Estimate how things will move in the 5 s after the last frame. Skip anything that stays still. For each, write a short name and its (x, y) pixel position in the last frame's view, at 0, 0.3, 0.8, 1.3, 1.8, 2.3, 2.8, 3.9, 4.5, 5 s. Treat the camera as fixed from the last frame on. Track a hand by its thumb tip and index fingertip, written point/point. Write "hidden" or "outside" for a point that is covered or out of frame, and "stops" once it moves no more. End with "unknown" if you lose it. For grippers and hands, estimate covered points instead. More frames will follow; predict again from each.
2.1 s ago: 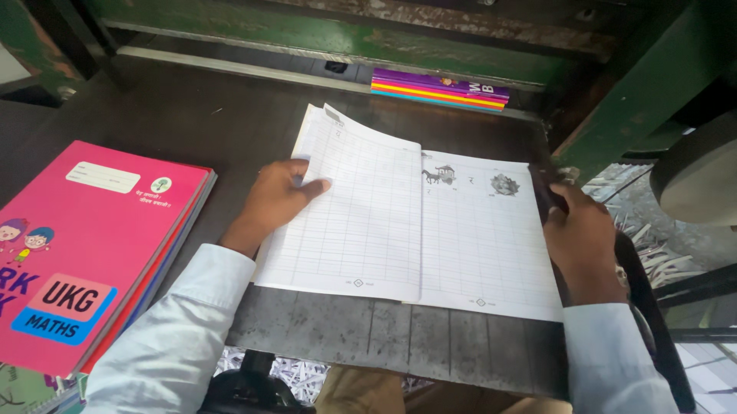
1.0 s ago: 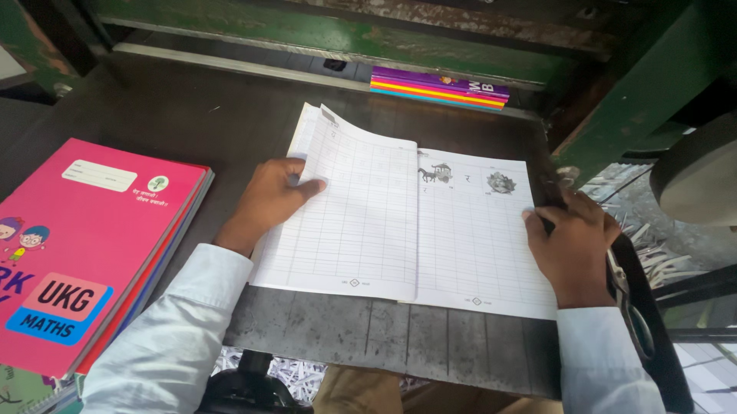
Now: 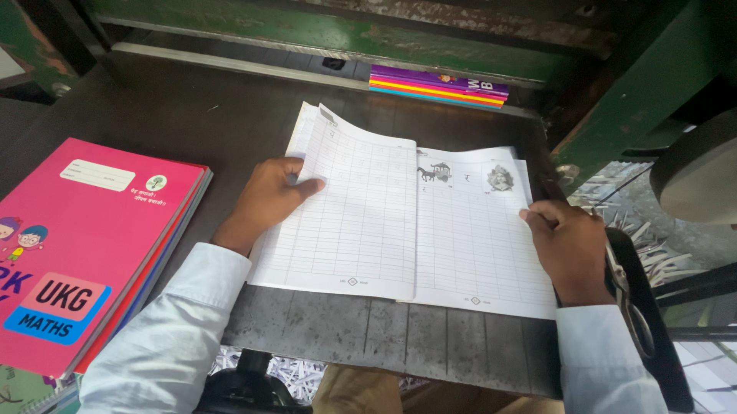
right hand: (525, 216)/(529, 214) (527, 212)/(530, 203) (526, 217)/(534, 197) (529, 215)/(536, 193) (528, 214)/(540, 193) (525, 215)/(532, 193) (524, 214)/(531, 201) (526, 210)/(552, 177) (535, 221)/(562, 188) (541, 218)/(559, 188)

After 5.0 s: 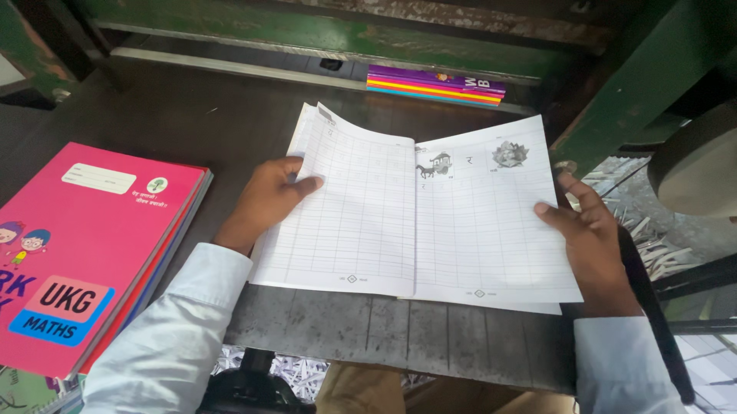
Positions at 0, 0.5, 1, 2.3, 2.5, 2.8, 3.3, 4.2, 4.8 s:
left hand: (318, 181)/(319, 174) (319, 181)/(320, 174) (321, 182)/(321, 175) (325, 183)/(321, 169) (320, 187)/(312, 147) (324, 181)/(331, 171) (304, 145)/(324, 190) (328, 182)/(315, 190) (323, 181)/(318, 185)
right hand: (540, 213)/(557, 183) (549, 200)/(564, 168) (538, 177)/(548, 145) (425, 152)/(425, 122) (402, 159)/(405, 128) (369, 168)/(377, 132) (343, 191)/(363, 144) (395, 184)/(393, 158) (474, 179)/(474, 159)

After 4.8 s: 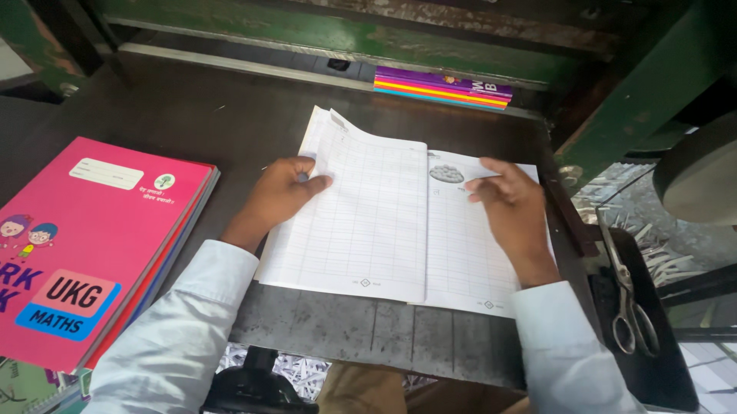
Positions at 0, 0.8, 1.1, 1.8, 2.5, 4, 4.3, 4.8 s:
flat dark brown creasing bar: (571, 215) (548, 194) (549, 194) (513, 173) (426, 204) (425, 180) (426, 173) (427, 163)
left hand: (328, 181)/(323, 184) (325, 180)/(317, 188) (327, 179)/(306, 188) (322, 180)/(296, 188) stops
right hand: (480, 182)/(480, 162) (551, 207)/(553, 191) (554, 210)/(559, 191) (524, 192)/(519, 165) (443, 223)/(424, 203) (450, 200)/(422, 181) (448, 191)/(423, 175) (442, 177)/(425, 167)

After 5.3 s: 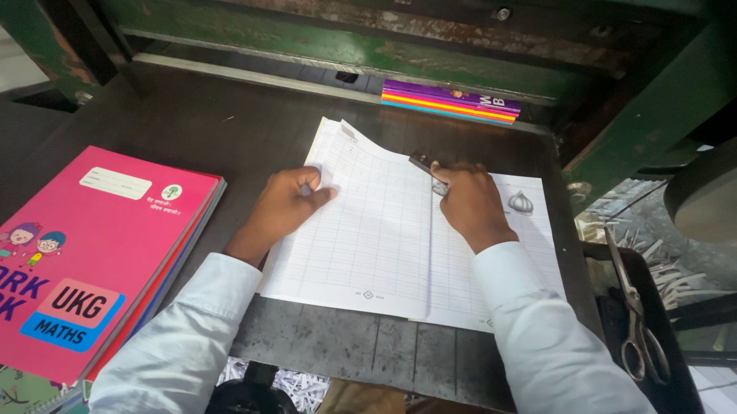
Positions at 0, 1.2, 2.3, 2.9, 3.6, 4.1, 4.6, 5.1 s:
flat dark brown creasing bar: (434, 170) (435, 166) (435, 169) (428, 179) (420, 205) (418, 225) (417, 243) (417, 256)
right hand: (450, 186)/(432, 167) (439, 184)/(435, 163) (429, 193)/(435, 161) (446, 198)/(426, 175) (441, 222)/(419, 198) (441, 241)/(419, 218) (442, 262)/(420, 234) (444, 273)/(420, 246)

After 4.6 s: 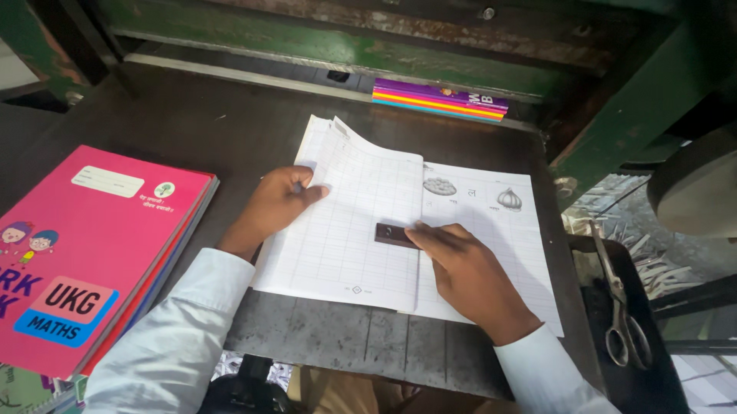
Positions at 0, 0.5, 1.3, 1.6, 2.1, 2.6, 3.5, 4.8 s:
flat dark brown creasing bar: (409, 238) (409, 251) (410, 290) (409, 302) (407, 310) (422, 282) (554, 209) (549, 229)
right hand: (433, 256)/(411, 229) (435, 267)/(412, 241) (442, 304)/(415, 272) (449, 324)/(414, 284) (447, 333)/(414, 290) (446, 297)/(420, 255) (550, 230)/(573, 202) (522, 220)/(534, 211)

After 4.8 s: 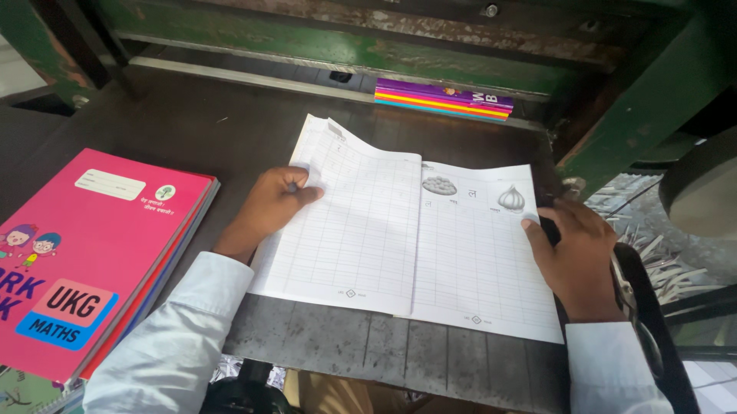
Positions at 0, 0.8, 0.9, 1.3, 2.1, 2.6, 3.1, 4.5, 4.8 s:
left hand: (319, 192)/(300, 203) (320, 191)/(303, 203) (319, 192)/(305, 203) (324, 190)/(304, 202) (324, 191)/(302, 203) (323, 193)/(295, 201) (325, 192)/(298, 202) (324, 197)/(317, 156) (324, 201)/(336, 194)
right hand: (528, 222)/(541, 212) (538, 227)/(546, 213) (536, 221)/(551, 197) (545, 217)/(576, 185) (536, 231)/(565, 198) (553, 244)/(549, 262) (573, 215)/(554, 222) (424, 194)/(400, 194) (387, 212)/(373, 222)

